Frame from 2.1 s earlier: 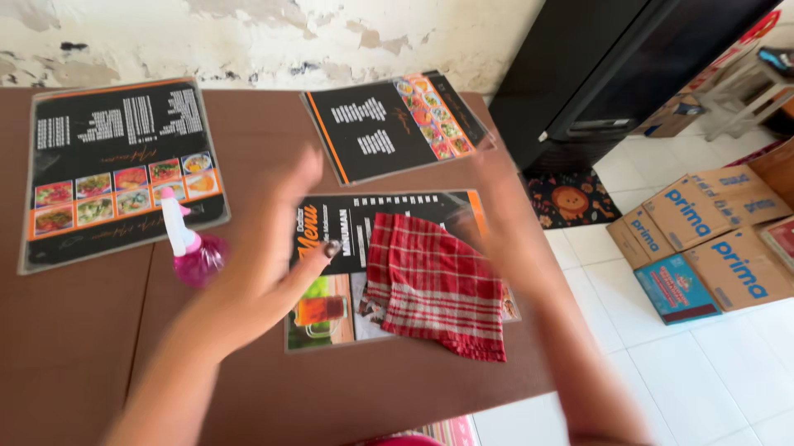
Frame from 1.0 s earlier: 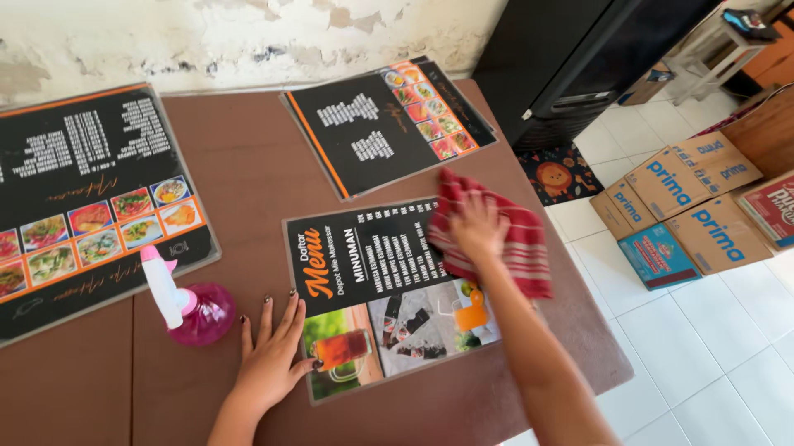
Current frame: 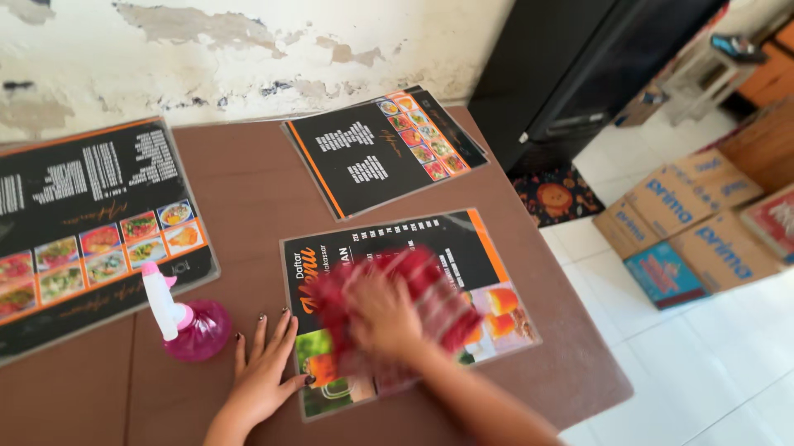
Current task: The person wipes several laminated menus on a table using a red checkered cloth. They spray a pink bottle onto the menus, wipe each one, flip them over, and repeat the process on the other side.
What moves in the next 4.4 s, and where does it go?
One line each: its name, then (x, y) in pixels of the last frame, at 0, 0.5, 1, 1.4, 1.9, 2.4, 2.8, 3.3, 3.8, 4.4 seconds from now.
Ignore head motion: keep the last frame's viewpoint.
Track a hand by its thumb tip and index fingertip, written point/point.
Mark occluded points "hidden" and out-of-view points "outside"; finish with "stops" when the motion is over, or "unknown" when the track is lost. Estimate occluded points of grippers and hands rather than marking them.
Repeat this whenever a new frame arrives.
red checkered cloth: (395, 316) (466, 264) (373, 333) (336, 281) (488, 252) (527, 333) (402, 313) (507, 250) (391, 350) (382, 353)
left hand: (307, 380)/(294, 315) (308, 386)/(294, 323) (312, 387)/(292, 326) (310, 389)/(296, 333) (311, 385)/(301, 321) (307, 380)/(300, 318) (305, 378)/(298, 317) (308, 384)/(301, 323) (310, 383)/(285, 313) (312, 384)/(273, 320)
right hand: (360, 319)/(356, 286) (433, 252)/(438, 225) (336, 338)/(319, 301) (303, 284)/(298, 251) (448, 238)/(459, 212) (480, 313)/(492, 280) (368, 314)/(368, 279) (468, 237)/(481, 211) (349, 358)/(337, 316) (346, 364)/(328, 330)

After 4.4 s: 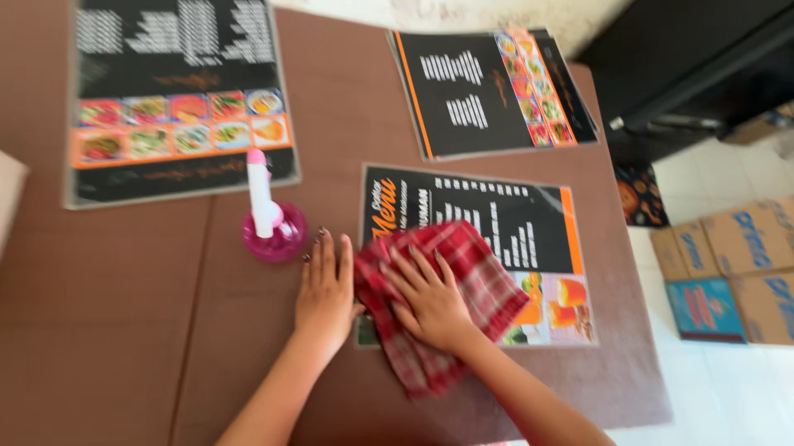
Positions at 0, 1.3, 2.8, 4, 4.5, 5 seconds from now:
red checkered cloth: (437, 301) (434, 276) (610, 301) (506, 309) (383, 205) (573, 216)
left hand: (363, 309)/(343, 238) (370, 201)/(355, 171) (373, 200)/(359, 174) (363, 299)/(349, 212) (358, 303)/(348, 220) (360, 307)/(354, 227)
right hand: (400, 300)/(390, 263) (378, 274)/(370, 236) (561, 268)/(581, 241) (468, 293)/(467, 257) (340, 200)/(340, 164) (528, 189)/(539, 165)

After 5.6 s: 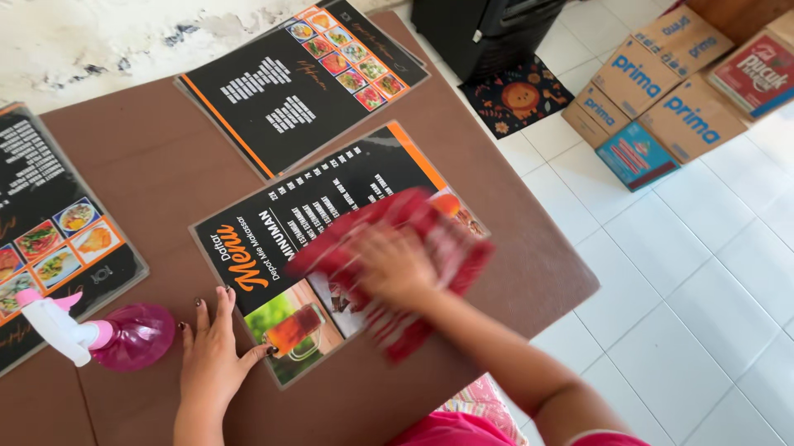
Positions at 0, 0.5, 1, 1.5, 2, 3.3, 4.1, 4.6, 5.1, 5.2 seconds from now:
red checkered cloth: (395, 266) (487, 288) (476, 294) stops
pink spray bottle: (114, 334) (114, 334) (114, 334) (114, 334) (114, 334) (114, 334) (114, 334) (114, 334) (103, 364) (102, 349)
black laminated menu: (337, 248) (337, 248) (337, 248) (343, 262) (348, 151) (325, 104) (298, 113) stops
left hand: (270, 349)/(223, 290) (271, 350)/(224, 289) (273, 354)/(220, 301) (274, 352)/(221, 305) (295, 341)/(244, 290) (239, 281)/(253, 261) (249, 279)/(265, 262) (239, 292)/(237, 277) (160, 358)/(56, 356) (156, 358)/(82, 356)
right hand: (370, 277)/(355, 244) (444, 245)/(448, 227) (436, 181)/(444, 185) (431, 172)/(440, 186) (486, 122)/(484, 112) (389, 149)/(388, 147) (356, 159)/(359, 160) (398, 265)/(398, 228) (402, 273)/(399, 237) (402, 274)/(399, 238)

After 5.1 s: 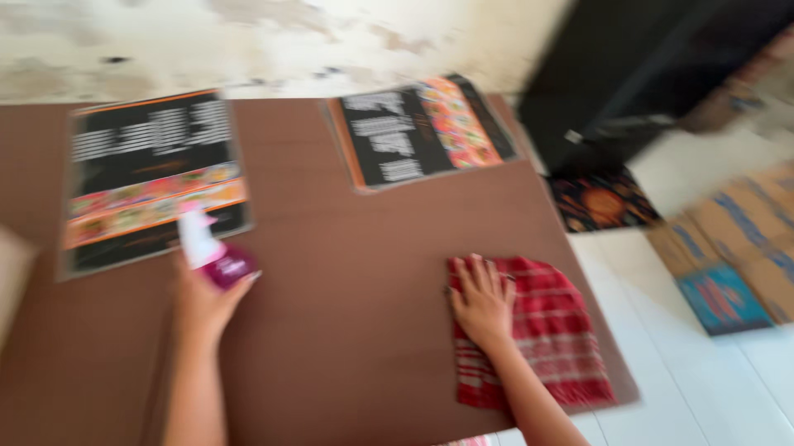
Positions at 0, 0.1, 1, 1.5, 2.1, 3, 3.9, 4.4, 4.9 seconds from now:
red checkered cloth: (527, 332) (527, 332) (527, 332) (527, 332) (559, 332) (560, 330) (546, 317) (548, 319) (554, 310)
pink spray bottle: (216, 256) (219, 246) (66, 286) (66, 286) (66, 286) (66, 286) (222, 285) (317, 306) (234, 251)
black laminated menu: (155, 177) (155, 177) (155, 177) (148, 164) (284, 144) (398, 278) (404, 258) stops
left hand: (253, 269)/(194, 236) (250, 269)/(207, 244) (193, 259)/(142, 242) (251, 203)/(228, 199) (245, 244)/(259, 237) (295, 363)/(301, 357) (233, 265)/(248, 237) (334, 302)/(348, 275) (239, 240)/(228, 207)
right hand: (454, 290)/(463, 257) (453, 291)/(462, 259) (450, 293)/(462, 261) (454, 289)/(465, 259) (562, 279)/(561, 266) (535, 275)/(533, 265) (499, 265)/(498, 255) (501, 264)/(499, 256) (518, 252)/(515, 243)

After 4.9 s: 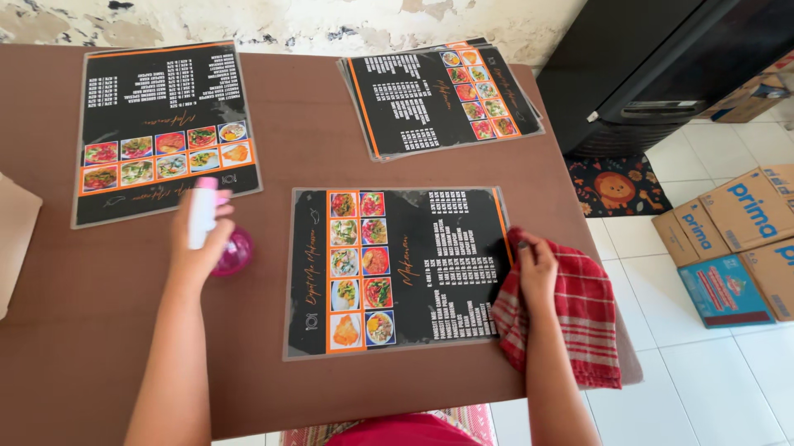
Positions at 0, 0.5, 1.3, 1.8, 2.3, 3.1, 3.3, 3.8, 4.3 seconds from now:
red checkered cloth: (558, 310) (416, 273) (463, 259) (421, 301) (438, 225) (480, 219) (426, 308) (413, 244) (374, 239)
pink spray bottle: (220, 238) (188, 257) stops
left hand: (227, 224)/(215, 188) (248, 314)/(224, 292) (350, 338)/(336, 261) (349, 344)/(343, 265) (353, 341)/(343, 262) (351, 343)/(342, 263) (347, 342)/(342, 264) (350, 343)/(340, 265) (351, 342)/(332, 263)
right hand: (524, 244)/(521, 234) (428, 254)/(440, 211) (444, 257)/(471, 217) (413, 300)/(415, 263) (429, 223)/(435, 195) (468, 214)/(477, 191) (416, 305)/(418, 265) (402, 247)/(406, 212) (355, 243)/(344, 210)

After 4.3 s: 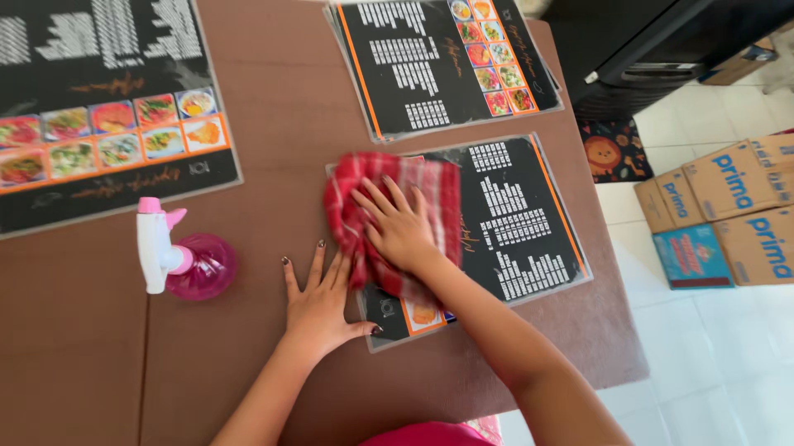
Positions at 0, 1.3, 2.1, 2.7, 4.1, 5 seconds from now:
red checkered cloth: (392, 225) (567, 281) (563, 253) (490, 302) (398, 274) (399, 280)
left hand: (372, 336)/(345, 252) (367, 339)/(344, 251) (363, 332)/(343, 247) (349, 334)/(333, 251) (354, 319)/(334, 253) (345, 325)/(333, 252)
right hand: (368, 230)/(356, 193) (550, 270)/(566, 238) (545, 238)/(573, 212) (480, 301)/(489, 261) (388, 284)/(374, 245) (371, 282)/(362, 242)

